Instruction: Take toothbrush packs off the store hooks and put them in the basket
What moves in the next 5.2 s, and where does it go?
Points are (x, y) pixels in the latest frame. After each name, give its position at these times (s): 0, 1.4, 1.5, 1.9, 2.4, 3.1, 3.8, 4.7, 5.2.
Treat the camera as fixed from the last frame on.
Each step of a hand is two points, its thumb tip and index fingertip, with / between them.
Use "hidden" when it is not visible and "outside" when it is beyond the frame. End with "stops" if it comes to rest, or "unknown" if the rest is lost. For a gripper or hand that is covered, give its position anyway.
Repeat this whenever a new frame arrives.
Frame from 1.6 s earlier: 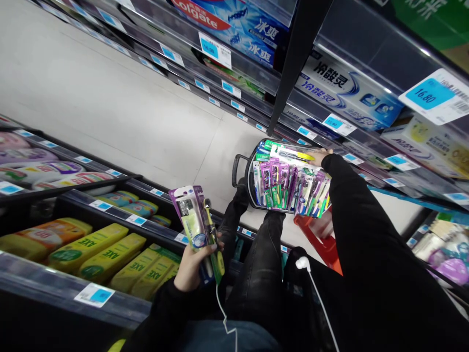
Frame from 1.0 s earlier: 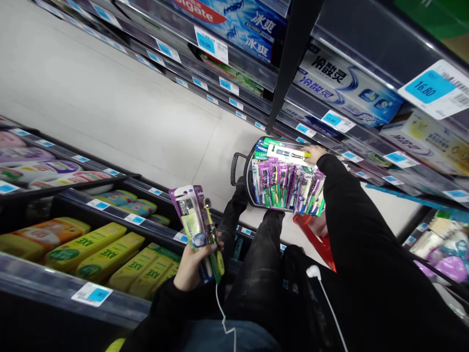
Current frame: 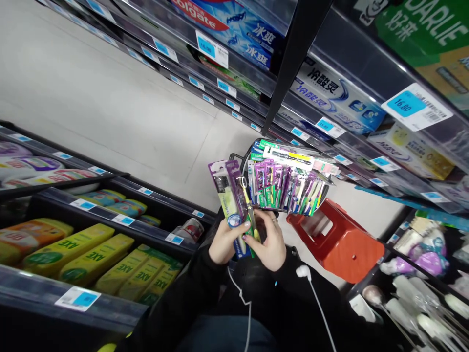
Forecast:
purple pack with yellow-green toothbrush: (244, 202) (288, 158) (288, 159) (288, 159) hidden hidden hidden hidden hidden
purple and pale green toothbrush pack: (229, 202) (212, 207) (215, 205) (235, 203) (245, 210) (300, 187) (300, 187) hidden hidden
purple pack with green toothbrush: hidden hidden hidden hidden hidden (229, 210) (237, 212) (305, 185) (297, 160)
left hand: (254, 224)/(254, 213) (235, 228)/(230, 209) (237, 226)/(232, 206) (253, 231)/(250, 224) (263, 239)/(256, 233) (240, 222)/(234, 226) (242, 222)/(244, 222) (269, 228)/(269, 212) (243, 224)/(242, 220)
right hand: (247, 233)/(252, 211) (306, 156)/(304, 151) (308, 154)/(304, 150) (247, 224)/(247, 215) (254, 223)/(254, 226) (299, 196)/(297, 196) (291, 199)/(288, 200) (316, 205)/(310, 204) (314, 158)/(313, 160)

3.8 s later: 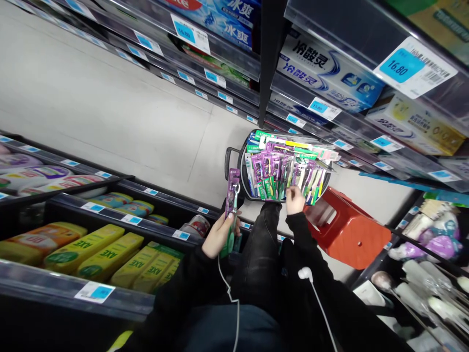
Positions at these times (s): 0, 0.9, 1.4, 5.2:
purple pack with green toothbrush: (232, 203) (301, 173) (294, 148) hidden
left hand: (236, 213)/(241, 213) (265, 217)/(265, 202) (240, 216)/(240, 212) unknown
right hand: (289, 189)/(286, 190) (313, 192)/(307, 191) (311, 144)/(310, 147) unknown

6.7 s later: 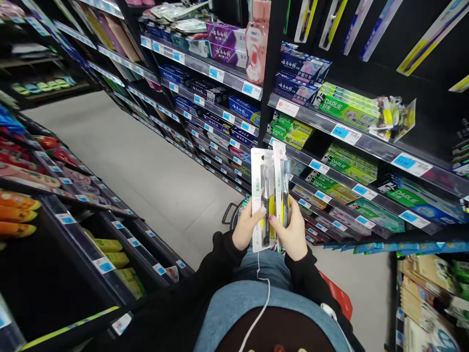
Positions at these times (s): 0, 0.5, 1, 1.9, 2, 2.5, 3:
white and yellow pack with dark toothbrush: (281, 194) (275, 197) (264, 198) (287, 198) (277, 200) (266, 207) (288, 207)
white and yellow pack with dark toothbrush: (262, 199) (262, 204) (250, 192) (254, 204) (254, 204) (253, 198) (260, 213)
left hand: (266, 208)/(265, 190) (260, 209)/(269, 206) (257, 206)/(260, 200) (247, 206)/(254, 198) (248, 206)/(256, 198) (258, 210)/(266, 204) (262, 215)/(265, 209)
right hand: (270, 215)/(284, 194) (274, 221)/(277, 199) (255, 226)/(273, 199) (278, 212)/(293, 201) (271, 215)/(283, 204) (268, 226)/(271, 205) (296, 213)/(293, 218)

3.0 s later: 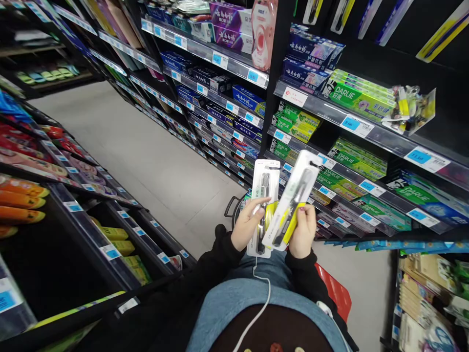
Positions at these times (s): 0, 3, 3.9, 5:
white and yellow pack with dark toothbrush: (293, 200) (293, 209) (250, 218) (265, 215)
white and yellow pack with dark toothbrush: hidden hidden (253, 187) (223, 186)
white and yellow pack with dark toothbrush: (264, 205) (242, 210) (246, 186) (213, 190)
left hand: (266, 208)/(269, 202) (240, 195)/(246, 198) (256, 207)/(256, 202) (220, 190)/(218, 185)
right hand: (301, 207)/(297, 212) (301, 206)/(298, 208) (265, 219)/(265, 216) (265, 220)/(265, 220)

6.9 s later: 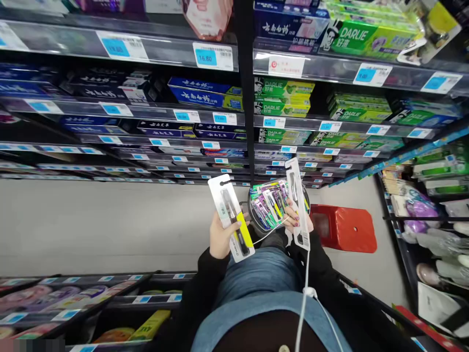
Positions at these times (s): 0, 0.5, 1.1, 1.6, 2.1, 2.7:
white and yellow pack with dark toothbrush: (297, 203) (286, 201) (280, 200) (278, 199) (278, 201) (273, 192)
white and yellow pack with dark toothbrush: (232, 217) (242, 215) (257, 234) (259, 231) (248, 218) (253, 211)
left hand: (243, 221)/(230, 206) (252, 215)/(240, 209) (263, 229)/(253, 230) (265, 226)/(256, 229) (252, 214)/(246, 217) (252, 203)/(258, 209)

